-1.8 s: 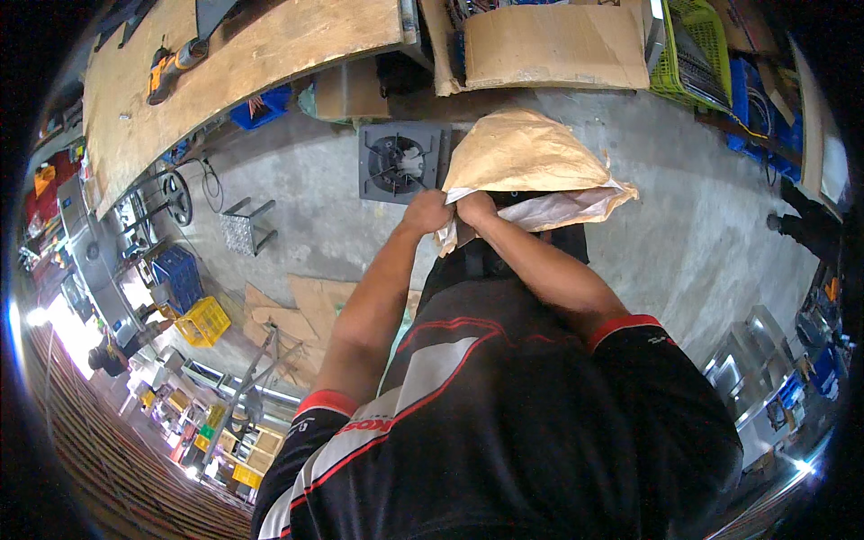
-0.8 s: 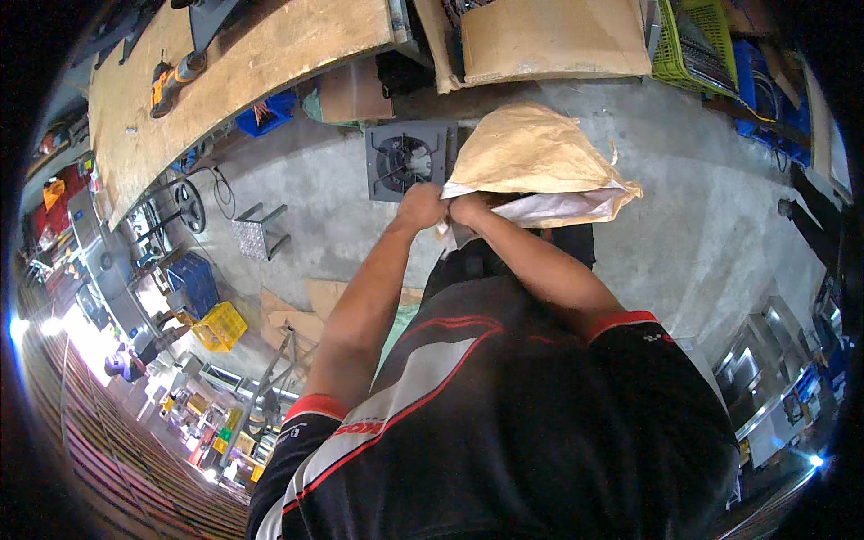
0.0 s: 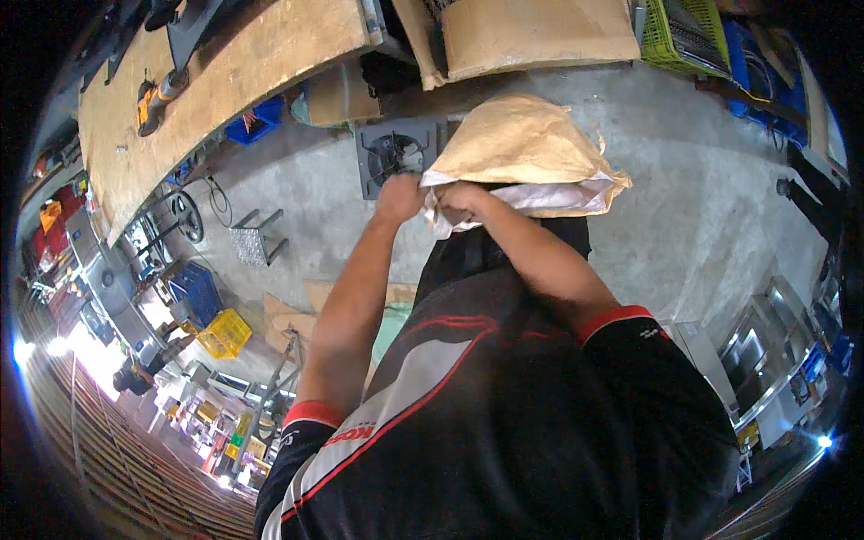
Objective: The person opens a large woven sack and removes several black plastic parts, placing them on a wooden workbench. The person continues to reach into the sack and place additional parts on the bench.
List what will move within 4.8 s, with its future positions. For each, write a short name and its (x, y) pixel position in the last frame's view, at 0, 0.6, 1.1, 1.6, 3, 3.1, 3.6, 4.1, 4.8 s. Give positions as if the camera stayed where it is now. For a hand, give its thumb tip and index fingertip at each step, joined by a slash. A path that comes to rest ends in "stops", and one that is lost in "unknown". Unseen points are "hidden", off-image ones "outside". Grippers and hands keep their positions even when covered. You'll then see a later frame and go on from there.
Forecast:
broad steel knife: (452, 213) (468, 227) (473, 222) (477, 235) (462, 251) (461, 249) (459, 244) (457, 246) (580, 169)
left hand: (426, 189)/(418, 186) (441, 213)/(429, 205) (447, 221)/(439, 207) (445, 218)/(434, 211) (448, 221)/(441, 206) (446, 219)/(438, 207) (441, 220)/(433, 219) (444, 223)/(435, 222) (444, 200)/(434, 187)
right hand: (433, 205)/(431, 203) (452, 213)/(450, 205) (470, 246)/(470, 217) (462, 226)/(454, 225) (453, 225)/(447, 233) (450, 223)/(444, 230) (447, 225)/(441, 232) (442, 220)/(438, 228) (575, 184)/(575, 171)

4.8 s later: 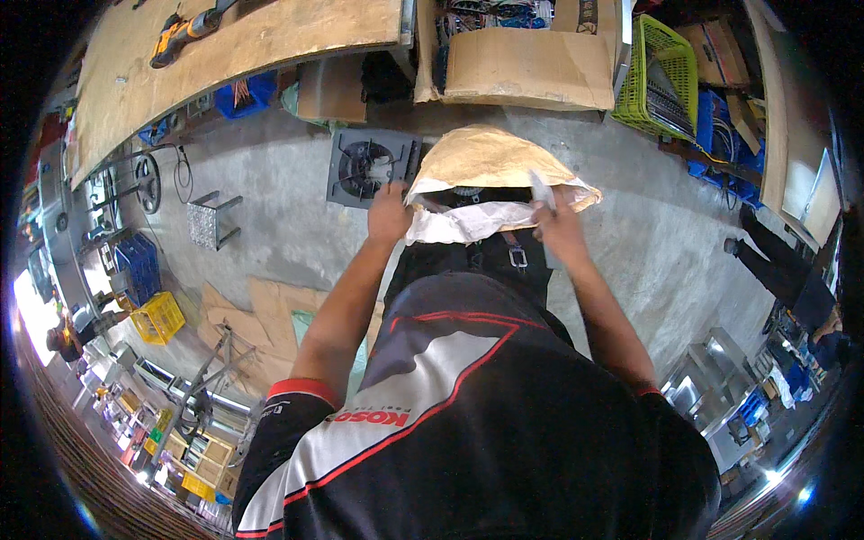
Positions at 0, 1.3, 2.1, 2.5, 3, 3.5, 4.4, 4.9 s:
broad steel knife: (543, 193) (434, 225) (436, 228) (430, 236) (421, 235) (441, 245) (519, 221) (527, 219)
left hand: (412, 205)/(404, 192) (406, 214)/(406, 208) (415, 218)/(414, 214) (411, 219)/(410, 215) (408, 218)/(408, 216) (403, 202)/(402, 196) (470, 215)/(474, 195) (504, 243)/(491, 239)
right hand: (537, 205)/(538, 195) (423, 209)/(429, 215) (419, 201)/(429, 213) (425, 220)/(427, 215) (417, 212)/(423, 208) (432, 237)/(432, 219) (536, 236)/(531, 214) (554, 236)/(556, 208)

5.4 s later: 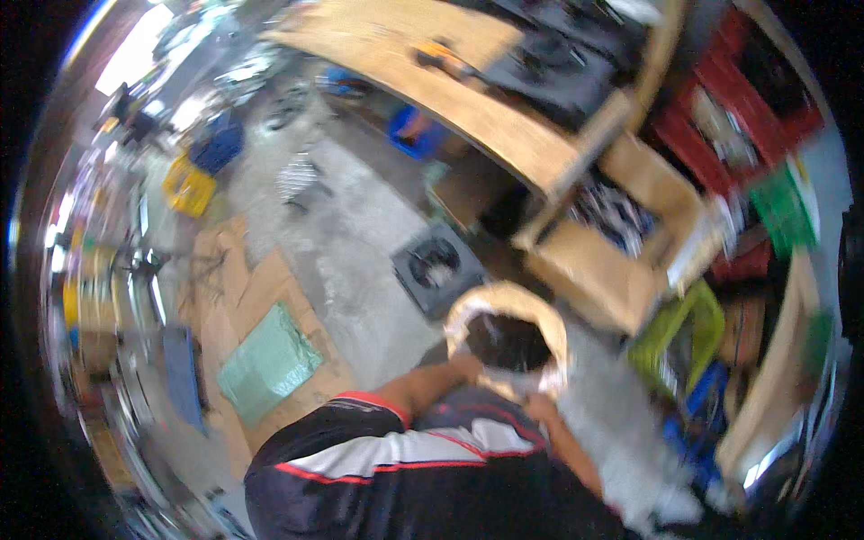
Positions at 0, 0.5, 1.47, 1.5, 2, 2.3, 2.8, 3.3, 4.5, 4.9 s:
tan woven sack with white lining: (508, 340) (499, 330) (522, 315) (526, 314) (524, 317) (524, 317) (524, 317) (524, 317) (529, 297) (529, 298)
broad steel knife: (520, 386) (523, 358) (560, 346) (563, 343) (407, 260) (385, 247) (447, 145) (452, 91) hidden hidden
left hand: (469, 385)/(469, 378) (459, 360)/(460, 356) (507, 333)/(523, 311) (508, 333)/(524, 311) (395, 292)/(393, 292) (373, 269)/(369, 276) (368, 217)/(368, 219) (336, 216)/(338, 220) (515, 185)/(540, 176) (517, 190)/(546, 176)
right hand: (521, 406)/(524, 401) (530, 378)/(530, 369) (557, 360)/(567, 343) (559, 356)/(571, 339) (400, 265)/(404, 263) (378, 263)/(378, 263) (446, 148)/(453, 147) (446, 91)/(455, 91) (492, 262)/(498, 268) (532, 311)/(537, 319)

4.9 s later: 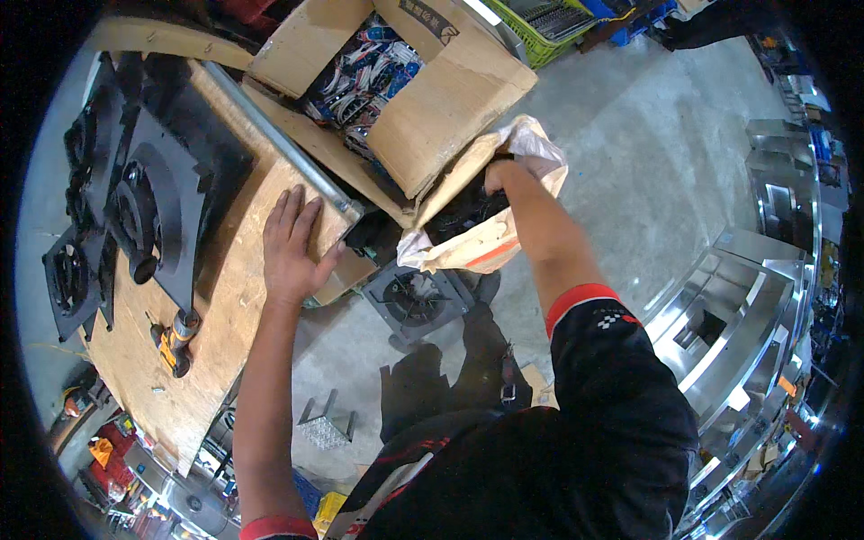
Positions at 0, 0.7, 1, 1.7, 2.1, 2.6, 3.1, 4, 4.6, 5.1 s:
yellow cordless drill: (175, 342) (175, 342) (175, 342) (175, 342) (176, 352) (152, 405) (150, 417) stops
black ring burner part: hidden hidden (501, 190) (487, 285) (376, 356) (358, 374) (232, 372) (146, 320) stops
left hand: (338, 244)/(316, 199) (355, 248)/(331, 199) (358, 241)/(334, 193) (313, 253)/(290, 226) (215, 317)/(197, 299) (149, 393)/(143, 399) (189, 382)/(185, 383) (234, 288)/(217, 280) (222, 303)/(205, 300) (223, 300)/(207, 295)
right hand: (483, 193)/(491, 184) (462, 202)/(471, 198) (464, 199)/(471, 195) (511, 281)/(531, 260) (412, 350)/(415, 320) (399, 354)/(398, 335) (239, 365)/(243, 342) (491, 219)/(495, 210) (508, 214)/(497, 191) (506, 215)/(499, 207)

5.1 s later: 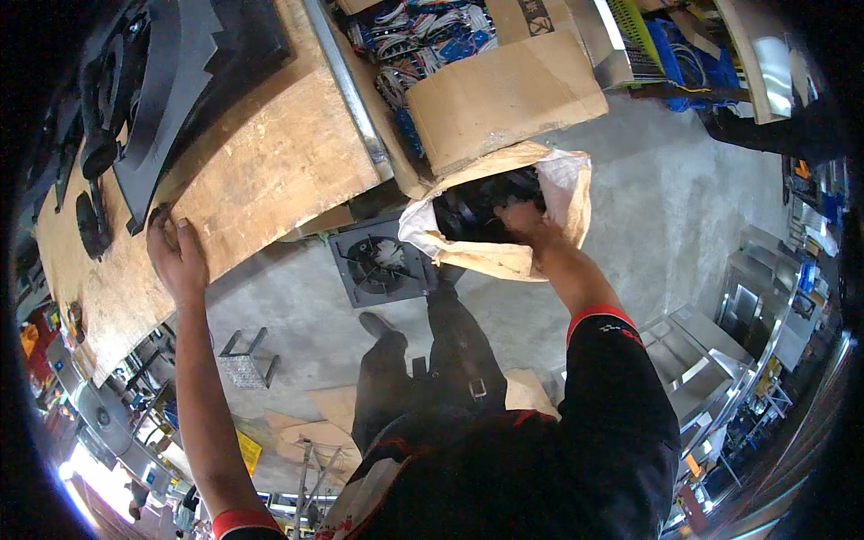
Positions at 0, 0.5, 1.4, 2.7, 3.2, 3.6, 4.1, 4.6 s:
pair of black ring burner parts: hidden (501, 199) (505, 202) (346, 330) (129, 231) (111, 231) stops
left hand: (181, 219)/(166, 207) (187, 214)/(170, 206) (197, 215)/(179, 207) (185, 253)/(175, 238) (297, 414)/(299, 412) (268, 361)/(264, 353) (383, 163)/(380, 117) (369, 167)/(368, 134)
right hand: (505, 220)/(500, 209) (510, 218)/(511, 211) (494, 215)/(495, 202) (385, 344)/(370, 267) (110, 239)/(108, 205) (153, 312)/(138, 290) (507, 199)/(505, 187) (448, 237)/(455, 200)

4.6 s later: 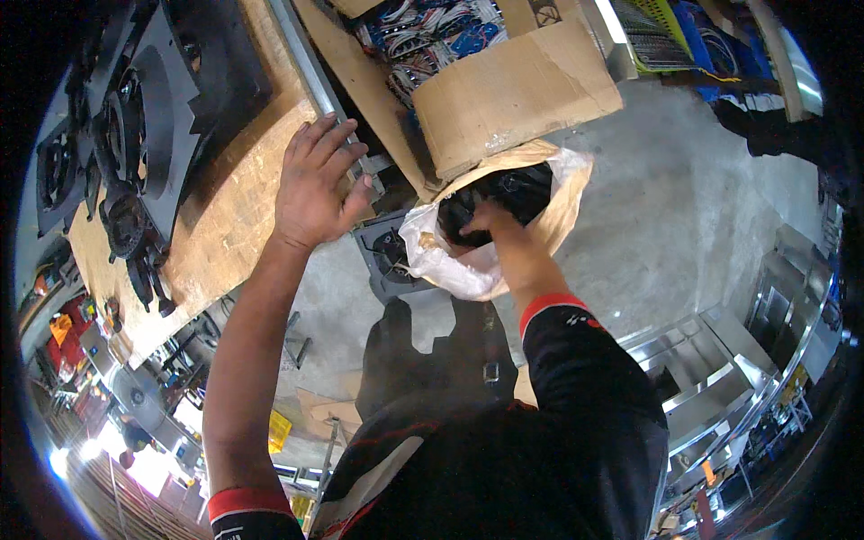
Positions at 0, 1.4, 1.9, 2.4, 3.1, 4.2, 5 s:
black ring burner part: (118, 214) (118, 214) (118, 214) (118, 214) (118, 214) (128, 295) (115, 316)
pair of black ring burner parts: (475, 213) (505, 207) (524, 201) (530, 231) (127, 247) (140, 113) (132, 180)
left hand: (362, 180)/(360, 148) (370, 170)/(368, 142) (379, 162)/(375, 131) (359, 150)/(342, 122) (331, 398)/(334, 398) (127, 303)/(125, 291) (273, 257)/(268, 239)
right hand: (467, 229)/(476, 193) (486, 244)/(506, 214) (508, 211)/(529, 194) (522, 271)/(563, 228) (109, 283)/(104, 252) (108, 120)/(108, 102) (451, 263)/(454, 255)

